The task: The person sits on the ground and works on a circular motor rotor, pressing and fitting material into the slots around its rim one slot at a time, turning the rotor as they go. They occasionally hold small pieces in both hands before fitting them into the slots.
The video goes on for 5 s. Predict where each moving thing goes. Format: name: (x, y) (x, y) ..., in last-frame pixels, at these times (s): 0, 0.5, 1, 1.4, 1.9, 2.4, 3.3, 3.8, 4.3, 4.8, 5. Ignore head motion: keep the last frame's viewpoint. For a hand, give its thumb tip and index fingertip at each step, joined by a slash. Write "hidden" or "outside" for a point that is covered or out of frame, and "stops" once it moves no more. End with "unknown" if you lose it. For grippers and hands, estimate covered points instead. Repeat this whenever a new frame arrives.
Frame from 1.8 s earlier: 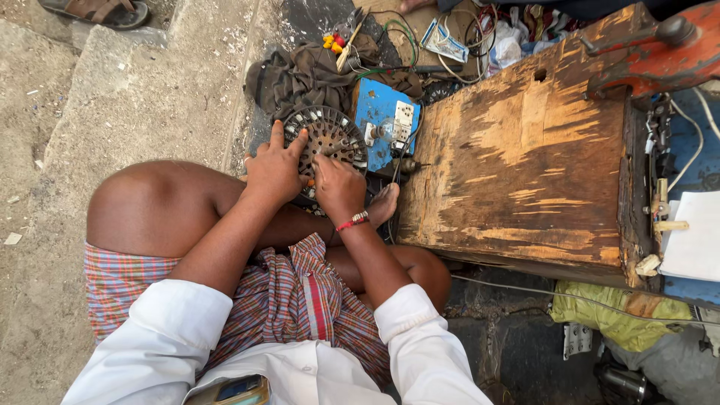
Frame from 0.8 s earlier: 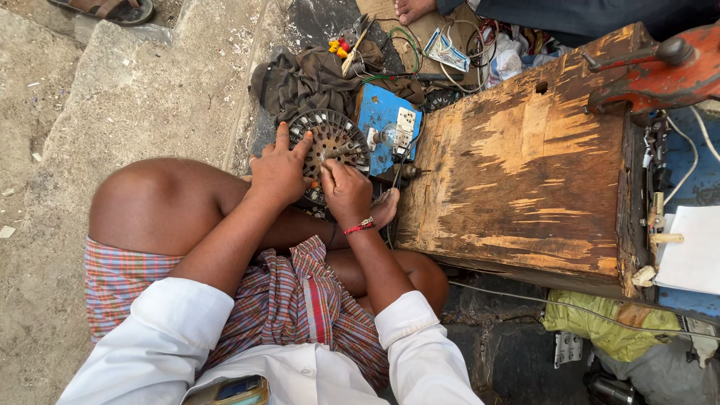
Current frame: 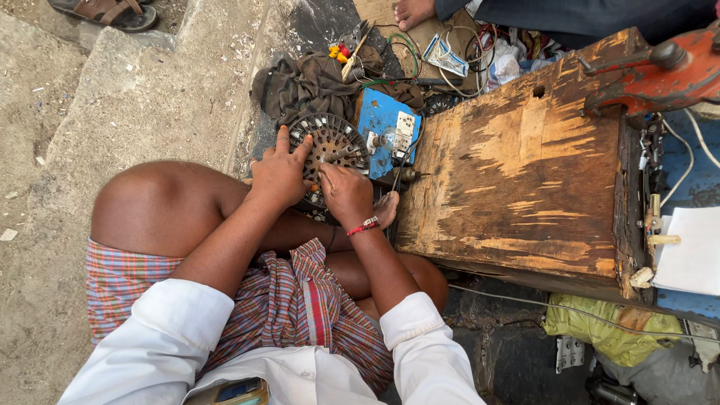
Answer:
left hand: (310, 188)/(309, 137) (310, 187)/(310, 137) (307, 187)/(309, 138) (309, 188)/(309, 138) (308, 187)/(309, 138) (306, 181)/(308, 138) (306, 177)/(310, 137) (306, 182)/(309, 138) (311, 187)/(310, 137) (302, 200)/(287, 138) (288, 203)/(275, 146)
right hand: (320, 174)/(322, 168) (319, 173)/(321, 166) (316, 169)/(317, 162) (319, 170)/(320, 163) (317, 170)/(318, 164) (315, 165)/(317, 158) (315, 161)/(319, 160) (316, 161)/(318, 157) (326, 177)/(328, 173) (391, 202)/(389, 198) (400, 208)/(398, 205)

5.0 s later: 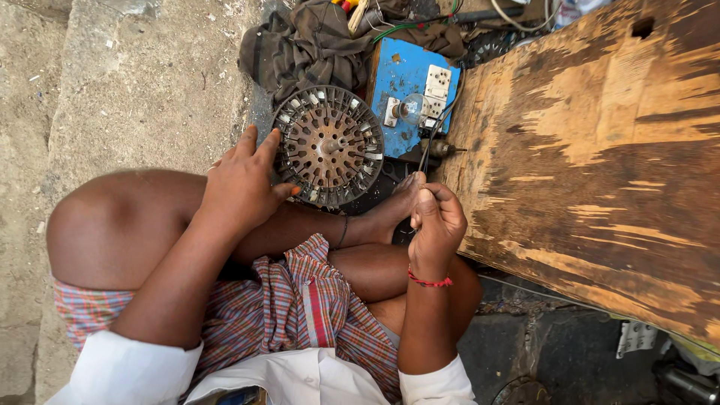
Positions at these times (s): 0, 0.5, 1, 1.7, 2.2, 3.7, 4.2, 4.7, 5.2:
small brown scrap of sandpaper: (420, 189) (435, 212) (421, 194) (349, 186) (346, 177) (359, 141) hidden hidden hidden
left hand: (295, 192)/(274, 126) (303, 198)/(266, 123) (323, 226)/(335, 169) (344, 192)/(344, 182) (336, 174)/(343, 178) (335, 167)/(324, 110) stops
right hand: (426, 192)/(425, 187) (443, 220)/(442, 213) (426, 201)/(425, 195) (359, 186)/(353, 183) (351, 185)/(352, 175) (361, 148)/(361, 143) (357, 150)/(358, 145) (356, 148)/(354, 142) (357, 154)/(357, 148)

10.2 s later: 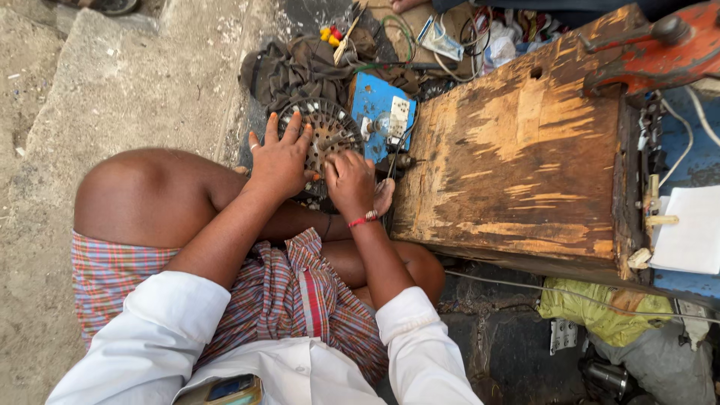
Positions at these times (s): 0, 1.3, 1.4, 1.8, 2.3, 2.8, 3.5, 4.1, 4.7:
rusty slotted motor rotor with shaft: (322, 141) (321, 140) (321, 141) (319, 142) (318, 145) (321, 142) (321, 142) (319, 139) (303, 148)
small brown scrap of sandpaper: hidden hidden hidden hidden (386, 167) (408, 186) (381, 157) (386, 145) (373, 146)
left hand: (313, 179)/(307, 126) (311, 177)/(307, 126) (310, 176)/(307, 125) (310, 177)/(306, 126) (296, 197)/(288, 138) (296, 207)/(280, 142) (316, 220)/(320, 190) (311, 135)/(294, 104) (263, 105)/(284, 105)
right hand: (326, 165)/(327, 161) (325, 166)/(327, 160) (324, 165)/(325, 159) (328, 162)/(328, 158) (388, 171)/(389, 167) (411, 190)/(413, 187) (382, 162)/(383, 158) (387, 150)/(385, 147) (374, 147)/(373, 144)

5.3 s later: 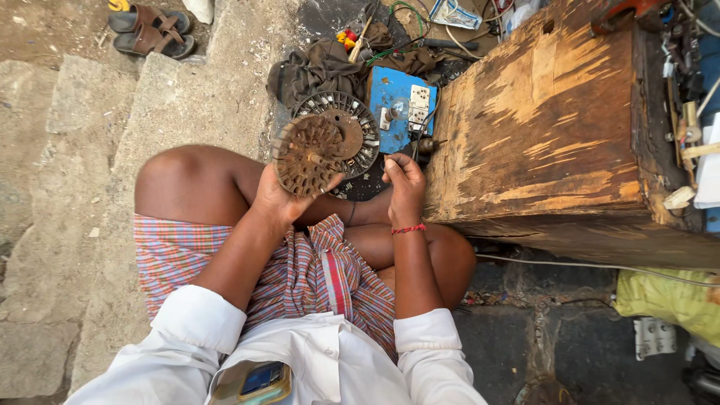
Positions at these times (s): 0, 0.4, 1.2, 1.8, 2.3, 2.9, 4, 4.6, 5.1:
rusty slotted motor rotor with shaft: (308, 156) (338, 124) (337, 132) stops
small brown scrap of sandpaper: (386, 156) (409, 162) (360, 157) hidden hidden hidden hidden hidden hidden
left hand: (291, 143)/(312, 133) (344, 118)/(336, 110) (321, 163)/(308, 113) (340, 171)/(328, 121) (341, 172)/(332, 123) (338, 172)/(335, 123) stops
right hand: (390, 162)/(389, 158) (412, 164)/(409, 163) (362, 160)/(363, 157) (354, 156)/(354, 152) (349, 157)/(349, 151) (357, 153)/(358, 149) (352, 155)/(352, 150) (353, 148)/(354, 145) (355, 144)/(357, 141)

